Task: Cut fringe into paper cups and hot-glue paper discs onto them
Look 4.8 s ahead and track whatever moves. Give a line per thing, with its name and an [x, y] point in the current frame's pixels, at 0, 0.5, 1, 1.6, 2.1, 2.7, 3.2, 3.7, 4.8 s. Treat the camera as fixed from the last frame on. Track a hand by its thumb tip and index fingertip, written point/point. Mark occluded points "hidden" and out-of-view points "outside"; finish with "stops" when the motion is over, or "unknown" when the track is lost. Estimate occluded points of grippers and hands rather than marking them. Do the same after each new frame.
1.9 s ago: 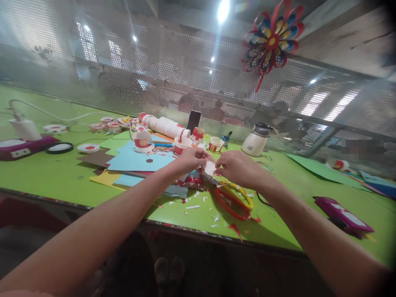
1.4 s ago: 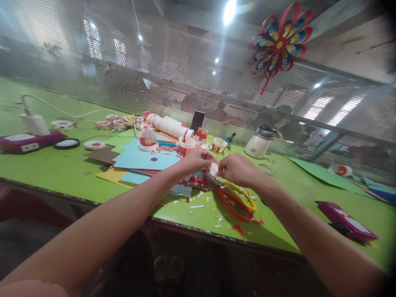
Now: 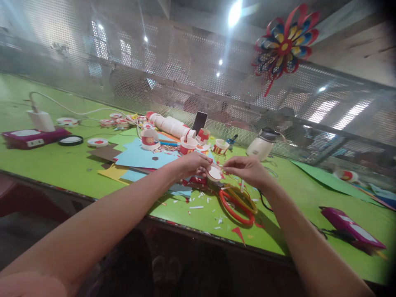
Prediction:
right hand: [224, 170]/[223, 170] [224, 172]/[221, 168] [222, 172]/[219, 159] [222, 172]/[217, 161] [224, 172]/[217, 161] [223, 172]/[216, 161] [224, 172]/[216, 162] [224, 172]/[216, 163] [222, 168]/[218, 161]

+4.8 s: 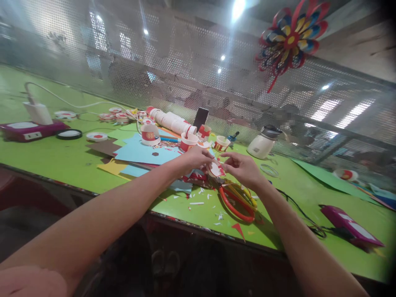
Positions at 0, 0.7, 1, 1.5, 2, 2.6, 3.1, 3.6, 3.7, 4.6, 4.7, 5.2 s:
small white paper disc with red trim: [215, 169] [215, 167] [215, 167] [215, 168] [215, 166] [216, 167] [215, 166] [215, 167] [215, 167] [215, 164] [216, 164] [219, 161]
left hand: [213, 164]/[216, 163] [213, 163]/[217, 163] [212, 164]/[217, 163] [212, 164]/[218, 162] [212, 163]/[217, 162] [212, 163]/[217, 162] [213, 164]/[216, 162] [213, 163]/[216, 161] [212, 163]/[215, 161] [214, 162]/[214, 157] [214, 162]/[214, 157] [215, 158]/[219, 153]
right hand: [223, 165]/[220, 157] [221, 160]/[225, 170] [219, 164]/[221, 167] [218, 166]/[219, 165] [231, 154]/[230, 160] [224, 160]/[225, 166] [223, 160]/[225, 166] [225, 157]/[227, 164] [225, 156]/[226, 164] [224, 162]/[223, 161] [224, 161]/[223, 161] [226, 159]/[226, 158]

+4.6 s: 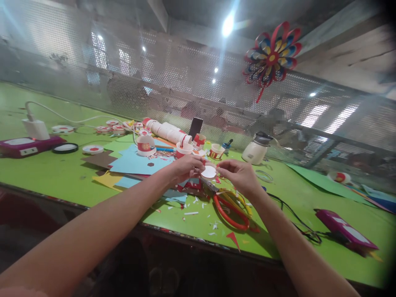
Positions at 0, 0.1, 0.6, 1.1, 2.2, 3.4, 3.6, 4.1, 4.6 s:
small white paper disc with red trim: [209, 172] [209, 172] [212, 169] [213, 170] [211, 164] [217, 165] [215, 164] [210, 169] [210, 179]
left hand: [207, 171]/[207, 166] [207, 170]/[207, 166] [208, 167]/[212, 162] [209, 167]/[212, 162] [211, 161]/[213, 155] [214, 163]/[215, 155] [213, 163]/[214, 157] [209, 166]/[209, 161] [209, 173]/[212, 170]
right hand: [216, 170]/[216, 169] [216, 170]/[216, 169] [218, 168]/[219, 167] [221, 166]/[221, 166] [222, 165]/[223, 164] [228, 164]/[227, 163] [225, 163]/[222, 163] [218, 169]/[215, 170] [220, 168]/[218, 172]

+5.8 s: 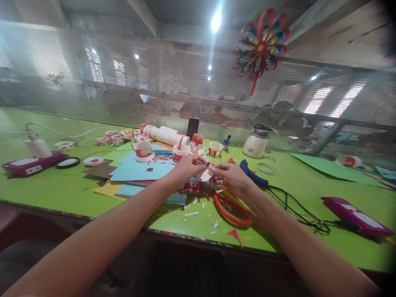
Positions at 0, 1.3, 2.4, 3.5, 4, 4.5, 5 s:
right hand: [209, 168]/[210, 173] [213, 167]/[205, 163] [213, 173]/[205, 170] [211, 171]/[208, 163] [209, 165]/[208, 165] [207, 169]/[207, 174] [211, 167]/[209, 166]

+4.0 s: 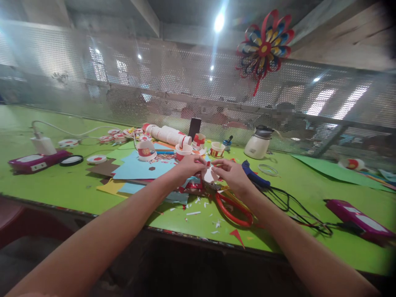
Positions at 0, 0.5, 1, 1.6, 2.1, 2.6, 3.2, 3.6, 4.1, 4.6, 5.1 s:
small white paper disc with red trim: [209, 175] [206, 178] [206, 177] [206, 178] [208, 176] [208, 178] [206, 183] [210, 172] stops
left hand: [206, 169]/[207, 167] [211, 170]/[211, 169] [210, 171]/[210, 169] [210, 171]/[211, 170] [212, 168]/[210, 168] [211, 171]/[207, 168] [210, 176]/[210, 169] [212, 160]/[212, 165] [207, 166]/[207, 165] [206, 167]/[208, 164] [208, 165]/[208, 164]
right hand: [211, 165]/[210, 165] [209, 169]/[209, 174] [214, 167]/[211, 166] [218, 172]/[206, 168] [216, 170]/[208, 165] [216, 175]/[207, 170] [211, 174]/[209, 179] [218, 167]/[219, 175] [220, 169]/[219, 174] [213, 173]/[215, 180] [215, 167]/[216, 173]

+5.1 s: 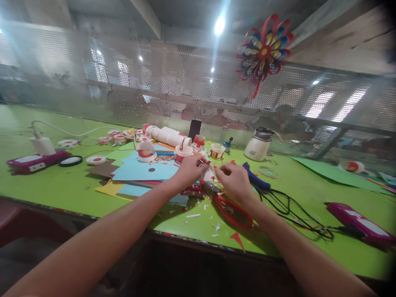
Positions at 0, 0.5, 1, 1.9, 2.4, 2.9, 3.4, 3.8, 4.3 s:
left hand: [209, 166]/[208, 166] [210, 168]/[208, 168] [211, 169]/[208, 169] [211, 171]/[210, 165] [215, 175]/[215, 167] [212, 171]/[210, 168] [214, 174]/[211, 177] stops
right hand: [215, 169]/[216, 175] [212, 172]/[208, 165] [212, 174]/[207, 166] [213, 170]/[207, 170] [212, 172]/[209, 176] [219, 167]/[217, 172] [213, 173]/[209, 174] [214, 170]/[213, 176] [213, 170]/[214, 176]

